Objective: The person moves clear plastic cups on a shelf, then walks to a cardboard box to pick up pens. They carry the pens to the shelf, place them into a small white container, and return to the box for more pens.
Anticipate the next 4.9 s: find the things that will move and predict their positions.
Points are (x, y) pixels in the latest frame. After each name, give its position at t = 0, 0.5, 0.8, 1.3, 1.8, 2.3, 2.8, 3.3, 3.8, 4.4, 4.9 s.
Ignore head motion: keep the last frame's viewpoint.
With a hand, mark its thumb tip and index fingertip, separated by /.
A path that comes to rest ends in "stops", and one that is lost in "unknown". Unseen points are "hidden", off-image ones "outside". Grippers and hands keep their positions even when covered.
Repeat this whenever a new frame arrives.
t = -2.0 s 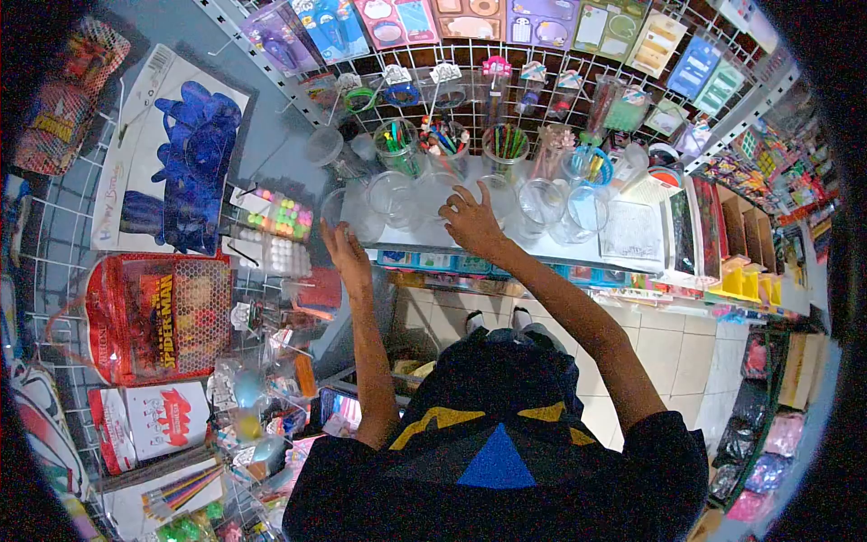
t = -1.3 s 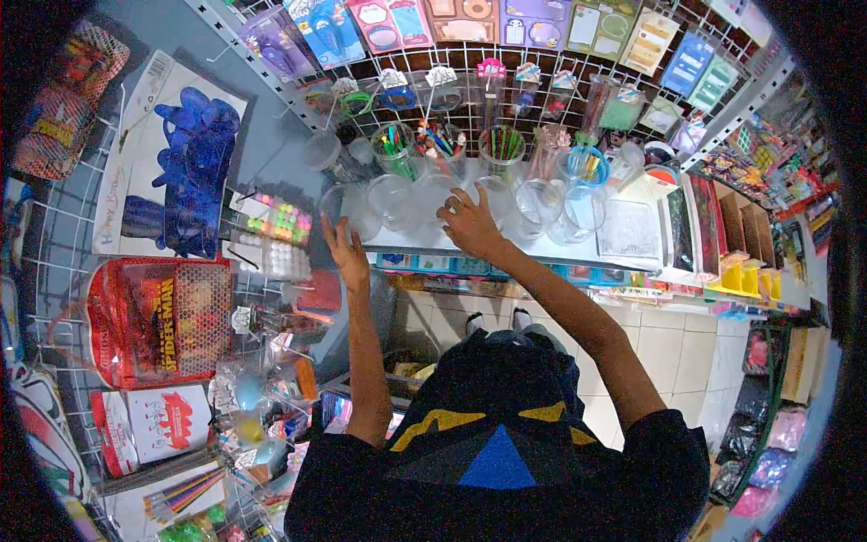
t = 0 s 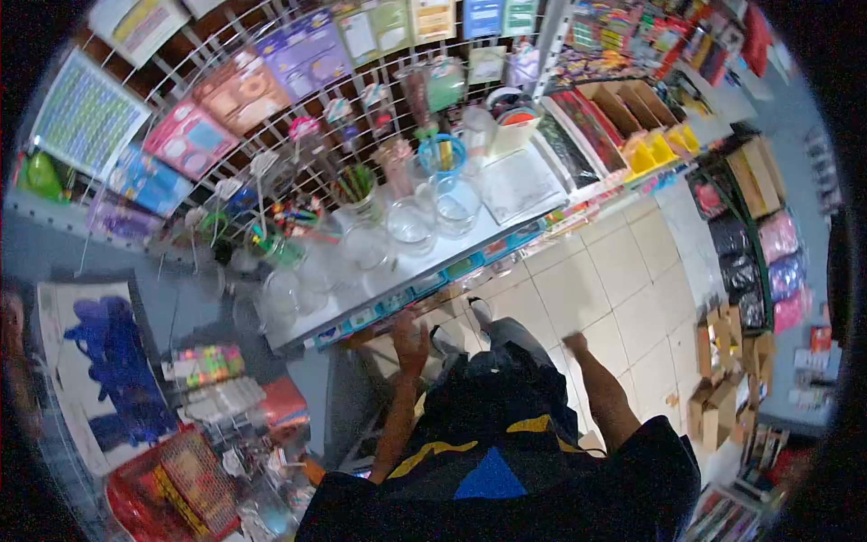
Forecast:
left hand: (424, 324)/(412, 319) (442, 265)/(415, 245) (426, 256)/(424, 238) (420, 249)/(422, 242) (424, 252)/(419, 233) (385, 269)/(383, 255) (390, 271)/(382, 251) (421, 293)/(396, 280) (474, 321)/(469, 303) (520, 315)/(515, 310) (598, 309)/(597, 307)
right hand: (557, 338)/(560, 338) (520, 234)/(523, 223) (474, 250)/(485, 190) (462, 243)/(468, 198) (465, 252)/(473, 200) (468, 252)/(479, 203) (464, 248)/(476, 202) (466, 249)/(477, 203) (534, 301)/(546, 278) (586, 386)/(581, 387) (610, 411)/(600, 413)

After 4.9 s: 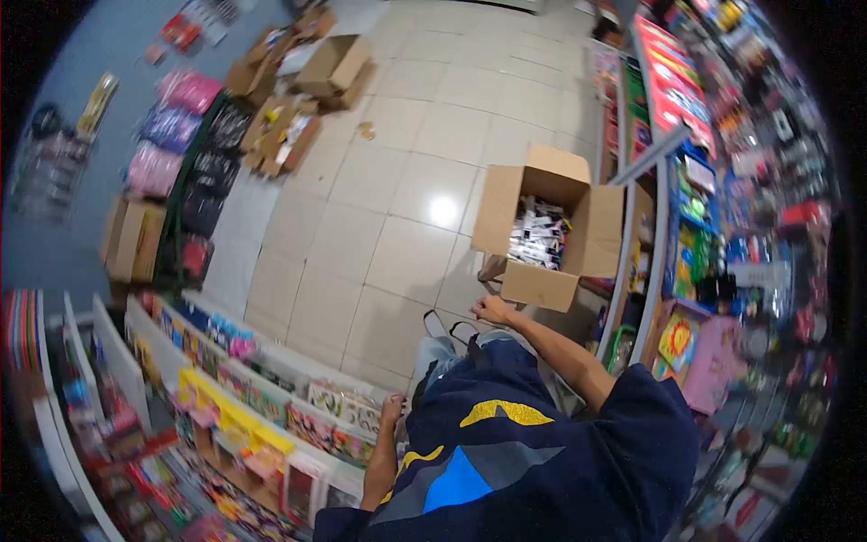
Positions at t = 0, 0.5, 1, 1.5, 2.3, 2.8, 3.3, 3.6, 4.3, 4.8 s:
bunch of packaged pens: hidden hidden hidden hidden (526, 261) (537, 252) (545, 248) (540, 242) (547, 225) (536, 177)
left hand: (403, 397)/(401, 394) (372, 307)/(370, 307) (453, 220)/(452, 217) (518, 214)/(508, 206) (523, 210)/(515, 203) (524, 210)/(515, 203) (523, 211)/(513, 204) (523, 211)/(513, 204) (539, 193)/(531, 181) (553, 177)/(555, 186)
right hand: (471, 311)/(479, 314) (522, 285)/(521, 290) (536, 263)/(539, 278) (539, 265)/(533, 277) (528, 263)/(528, 271) (535, 252)/(537, 264) (544, 241)/(539, 257) (541, 234)/(543, 255) (555, 219)/(553, 222) (527, 186)/(543, 180)

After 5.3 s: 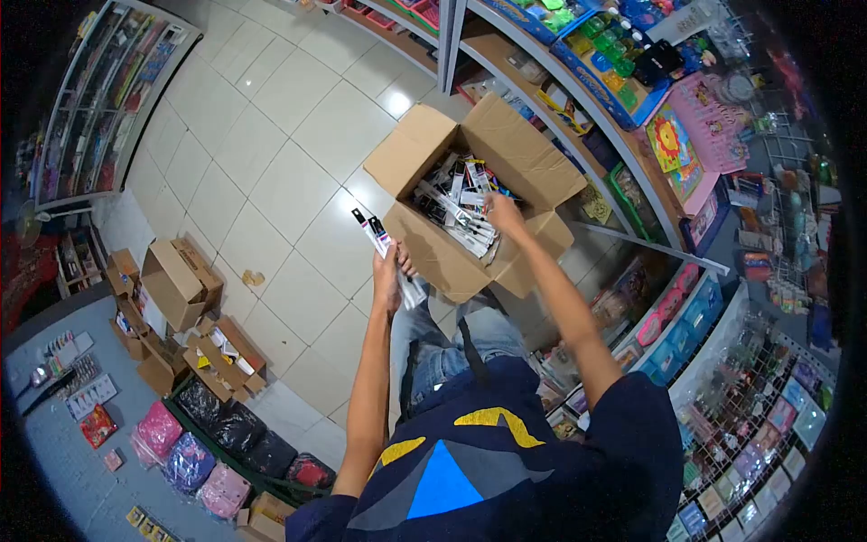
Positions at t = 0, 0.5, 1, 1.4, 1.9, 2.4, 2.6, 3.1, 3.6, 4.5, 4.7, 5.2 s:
bunch of packaged pens: (389, 257) (377, 288) (372, 292) (360, 297) (369, 289) (365, 303) (365, 297) (388, 234) (460, 253) (559, 381) (567, 414) (569, 448)
bunch of packaged pens: hidden hidden hidden hidden (456, 216) (449, 219) (460, 221) (472, 216) (530, 282) (586, 423) (586, 445) (599, 471)
left hand: (393, 241)/(399, 246) (387, 281)/(389, 286) (379, 285)/(383, 291) (365, 286)/(369, 295) (377, 282)/(378, 287) (371, 294)/(375, 302) (371, 289)/(374, 297) (407, 231)/(418, 232) (496, 275)/(484, 279) (571, 385)/(569, 380) (578, 419)/(571, 421) (579, 454)/(573, 451)
right hand: (489, 213)/(485, 197) (493, 205)/(495, 192) (452, 215)/(457, 204) (454, 214)/(457, 203) (456, 233)/(464, 216) (459, 232)/(465, 224) (463, 230)/(466, 225) (466, 210)/(462, 204) (525, 295)/(525, 278) (584, 431)/(578, 422) (588, 450)/(584, 442) (591, 477)/(595, 468)

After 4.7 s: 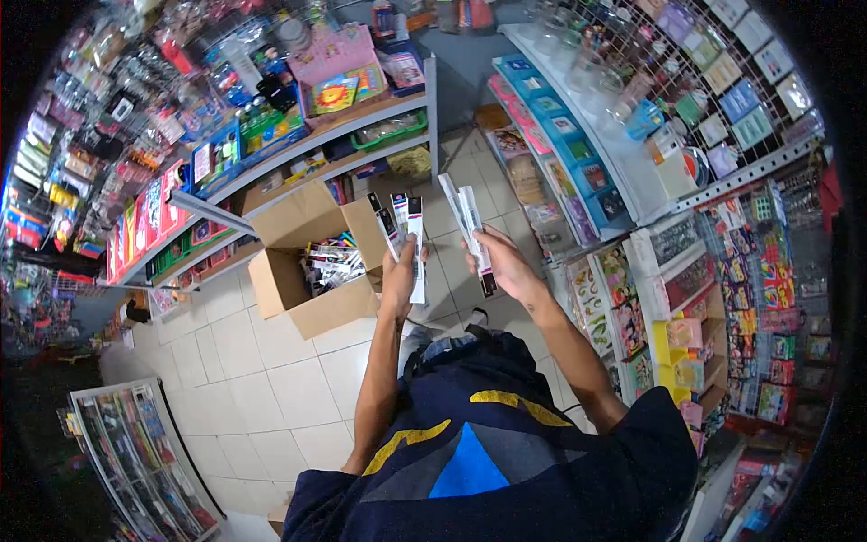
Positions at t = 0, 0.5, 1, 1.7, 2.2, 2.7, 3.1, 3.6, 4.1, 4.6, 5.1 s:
tall frosted plastic cup: hidden hidden (667, 138) (667, 138) (667, 138) (667, 138) (667, 138) (667, 138) (671, 133) (662, 126) (652, 118)
bunch of packaged pens: (406, 247) (488, 253) (506, 240) (495, 211) (535, 193) (594, 171) (618, 181) (621, 144) (600, 93) (608, 99) (608, 104)
bunch of packaged pens: (470, 233) (551, 221) (520, 258) (499, 219) (537, 196) (595, 175) (620, 184) (622, 146) (601, 95) (609, 101) (609, 105)
left hand: (413, 237)/(422, 244) (499, 243)/(503, 249) (515, 234)/(526, 239) (508, 204)/(513, 215) (556, 220)/(556, 200) (617, 176)/(609, 188) (639, 174)/(635, 181) (636, 133)/(628, 145) (615, 90)/(605, 98) (621, 100)/(610, 105) (620, 103)/(611, 109)
right hand: (479, 232)/(468, 234) (555, 233)/(548, 227) (536, 266)/(527, 261) (521, 237)/(513, 221) (575, 209)/(553, 188) (572, 216)/(590, 202) (599, 223)/(605, 214) (649, 167)/(645, 165) (671, 129)/(686, 118) (663, 122)/(676, 112) (651, 119)/(666, 106)

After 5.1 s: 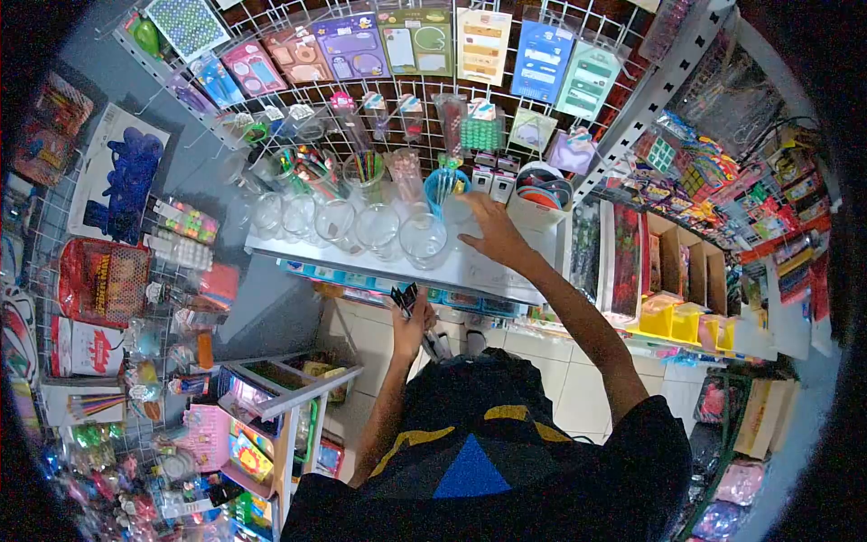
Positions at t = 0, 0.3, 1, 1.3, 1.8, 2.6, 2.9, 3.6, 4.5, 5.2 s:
small white pen display box: (493, 183) (493, 183) (486, 189) (492, 202) (514, 253) (527, 246) (527, 245) (518, 250) (519, 254) (522, 256)
bunch of packaged pens: (413, 312) (413, 311) (407, 319) (411, 315) (431, 299) (519, 268) (534, 275) (563, 227) (533, 250) (540, 252)
bunch of packaged pens: (416, 312) (416, 311) (409, 319) (414, 315) (434, 299) (522, 269) (535, 275) (564, 228) (535, 251) (541, 252)
left hand: (422, 291)/(422, 310) (422, 289)/(420, 309) (416, 297)/(415, 317) (422, 294)/(420, 315) (442, 274)/(446, 292) (536, 267)/(531, 275) (544, 289)/(550, 273) (533, 275)/(526, 234) (530, 274)/(524, 236) (530, 281)/(512, 232)
right hand: (463, 237)/(461, 199) (475, 235)/(477, 191) (492, 188)/(493, 181) (496, 204)/(498, 199) (514, 271)/(520, 256) (487, 314)/(497, 287) (500, 310)/(511, 291) (542, 219)/(539, 230) (525, 248)/(534, 219) (534, 271)/(547, 237)

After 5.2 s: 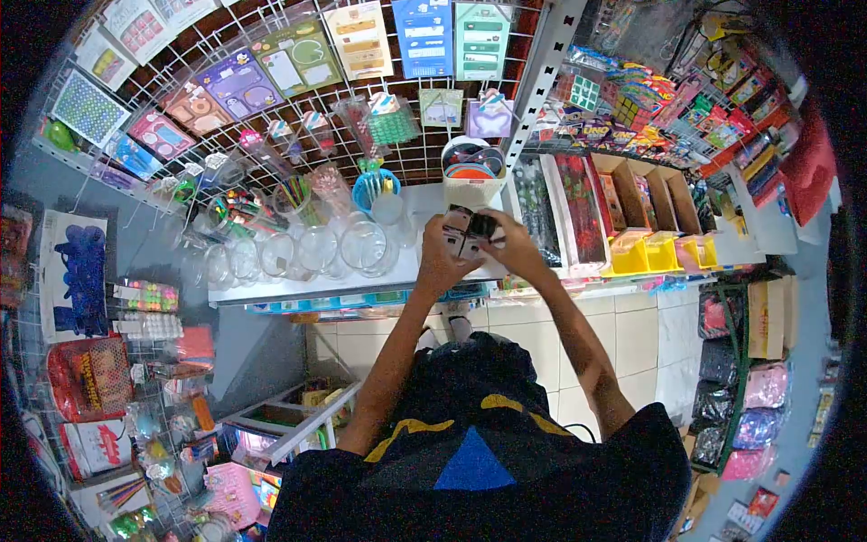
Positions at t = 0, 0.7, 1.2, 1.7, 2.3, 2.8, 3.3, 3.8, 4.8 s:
left hand: (480, 259)/(448, 215) (458, 264)/(449, 231) (464, 260)/(443, 224) (453, 310)/(422, 289) (471, 453)/(458, 454) (550, 482)/(547, 483) (502, 532)/(501, 533) outside (504, 503)/(504, 498)
right hand: (481, 248)/(485, 211) (489, 257)/(488, 206) (492, 251)/(498, 199) (499, 283)/(513, 260) (486, 352)/(484, 348) (480, 394)/(480, 391) outside/(437, 540) (430, 523)/(425, 517) (440, 513)/(432, 516)

